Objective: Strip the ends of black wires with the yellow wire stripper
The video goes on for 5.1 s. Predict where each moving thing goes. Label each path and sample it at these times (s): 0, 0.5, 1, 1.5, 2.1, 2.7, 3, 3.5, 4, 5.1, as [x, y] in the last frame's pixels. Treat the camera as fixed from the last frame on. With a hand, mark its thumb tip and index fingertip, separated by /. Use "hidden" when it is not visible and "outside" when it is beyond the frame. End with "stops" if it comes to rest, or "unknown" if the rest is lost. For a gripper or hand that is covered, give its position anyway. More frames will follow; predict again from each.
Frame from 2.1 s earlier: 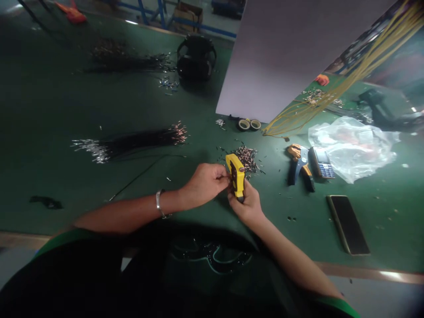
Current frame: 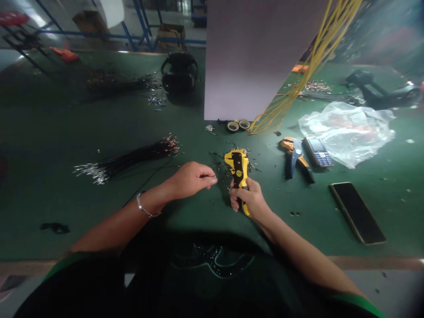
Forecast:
yellow wire stripper: [239, 174] [235, 176] [232, 177] [228, 179] [236, 173] [239, 174] [239, 175] [238, 175] [231, 180] [238, 180]
single thin black wire: [216, 179] [219, 177] [206, 191] [201, 195] [197, 182] [205, 174] [203, 173] [211, 181] [221, 183] hidden
left hand: [214, 179]/[211, 187] [218, 177]/[220, 186] [215, 184]/[218, 185] [210, 189]/[212, 191] [198, 183]/[197, 185] [206, 176]/[205, 180] [203, 174]/[203, 178] [212, 182]/[211, 186] [214, 189]/[222, 183] [212, 190]/[223, 183]
right hand: [231, 192]/[234, 185] [228, 193]/[231, 188] [227, 196]/[230, 189] [227, 199]/[227, 190] [232, 193]/[233, 183] [237, 198]/[229, 182] [237, 199]/[229, 183] [232, 201]/[227, 183] [233, 200]/[229, 184] [229, 200]/[226, 188]

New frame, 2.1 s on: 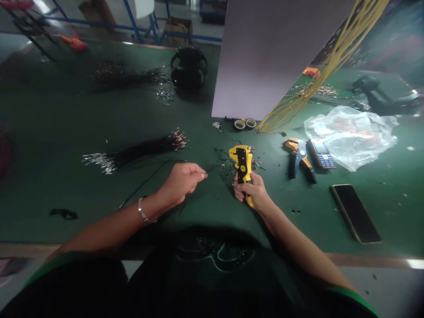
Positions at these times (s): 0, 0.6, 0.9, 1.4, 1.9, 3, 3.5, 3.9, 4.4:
yellow wire stripper: [243, 169] [246, 169] [246, 170] [245, 171] [238, 175] [245, 175] [236, 177] stops
single thin black wire: [205, 175] [213, 168] [212, 166] [219, 175] [228, 178] hidden hidden hidden hidden
left hand: [207, 176]/[205, 178] [214, 170]/[213, 174] [212, 168]/[211, 172] [219, 176]/[219, 180] [222, 183]/[229, 178] stops

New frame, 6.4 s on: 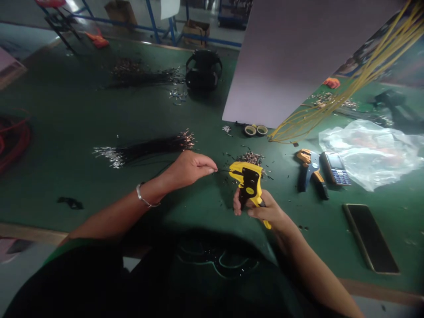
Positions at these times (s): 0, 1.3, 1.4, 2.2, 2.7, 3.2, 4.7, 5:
yellow wire stripper: [250, 188] [247, 192] [247, 192] [240, 193] [244, 190] [241, 190] [244, 186] [246, 187]
right hand: [248, 214]/[239, 199] [246, 219]/[241, 210] [245, 219]/[242, 212] [235, 215]/[237, 208] [237, 212]/[237, 202] [237, 215]/[237, 204] [241, 214]/[239, 202] [244, 214]/[240, 201]

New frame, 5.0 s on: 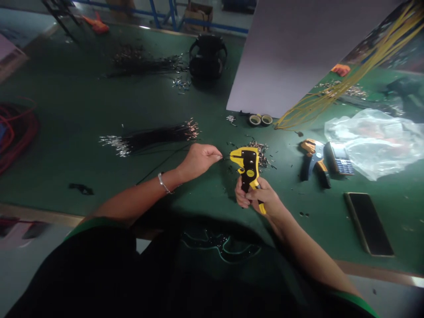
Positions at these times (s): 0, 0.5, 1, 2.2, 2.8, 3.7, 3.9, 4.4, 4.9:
yellow wire stripper: [250, 172] [255, 167] [253, 168] [239, 175] [237, 175] [238, 175] [239, 174] [241, 174] [248, 167]
single thin black wire: [223, 157] [224, 156] [230, 162] hidden hidden hidden hidden hidden [234, 170]
left hand: [218, 156]/[221, 158] [218, 158]/[221, 162] [221, 166]/[223, 173] [229, 177]/[226, 189] [232, 178]/[223, 189] [231, 176]/[225, 188] [227, 176]/[223, 188] [226, 175]/[224, 187] [231, 173]/[236, 172]
right hand: [247, 198]/[243, 187] [246, 193]/[244, 177] [241, 191]/[239, 176] [241, 190]/[243, 171] [240, 189]/[243, 172] [242, 189]/[243, 180] [242, 189]/[243, 180] [243, 188]/[242, 179] [242, 184]/[244, 180]

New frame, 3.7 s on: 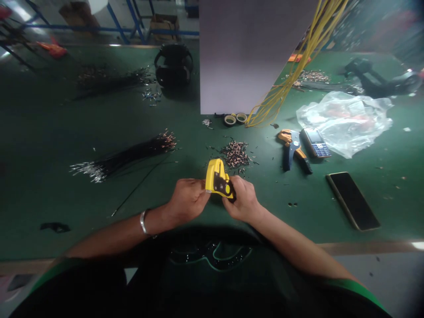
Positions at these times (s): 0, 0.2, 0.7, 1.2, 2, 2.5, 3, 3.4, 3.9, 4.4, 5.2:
yellow wire stripper: [219, 181] [221, 180] [222, 180] [229, 171] [222, 174] [215, 176] [233, 170] [227, 175] [226, 174] [226, 178] [225, 180]
single thin black wire: hidden hidden hidden [215, 178] [199, 190] [188, 199] [187, 190] [188, 191] [190, 195] [193, 198] [190, 199]
left hand: [209, 186]/[205, 199] [205, 186]/[204, 199] [205, 184]/[205, 197] [211, 181]/[217, 178] [218, 187]/[221, 196] [214, 180]/[209, 190] [204, 166]/[197, 176] [202, 163]/[199, 173] [205, 165]/[205, 175] [207, 168]/[206, 178] [207, 170]/[205, 180]
right hand: [226, 194]/[225, 186] [226, 194]/[224, 186] [227, 193]/[224, 185] [225, 189]/[227, 185] [222, 195]/[224, 189] [220, 197]/[218, 192] [228, 191]/[228, 181] [226, 199]/[220, 186] [225, 199]/[219, 186] [222, 201]/[219, 192] [218, 201]/[220, 195]

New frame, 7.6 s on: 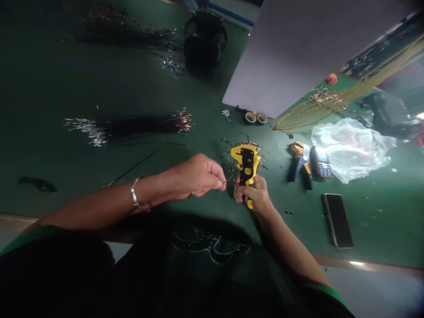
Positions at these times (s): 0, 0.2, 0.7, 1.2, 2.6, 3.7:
yellow wire stripper: [247, 169] [245, 169] [242, 170] [232, 173] [225, 176] [225, 176]
single thin black wire: [227, 180] [228, 183] [212, 188] [198, 192] [190, 192] [187, 193]
left hand: [219, 187]/[225, 189] [222, 184]/[225, 189] [237, 189]/[235, 198] [227, 176]/[221, 183] [217, 184]/[212, 191] [211, 187]/[206, 192]
right hand: [237, 190]/[239, 183] [237, 190]/[239, 183] [235, 190]/[237, 187] [230, 195]/[230, 188] [230, 197]/[228, 193] [230, 197]/[228, 194]

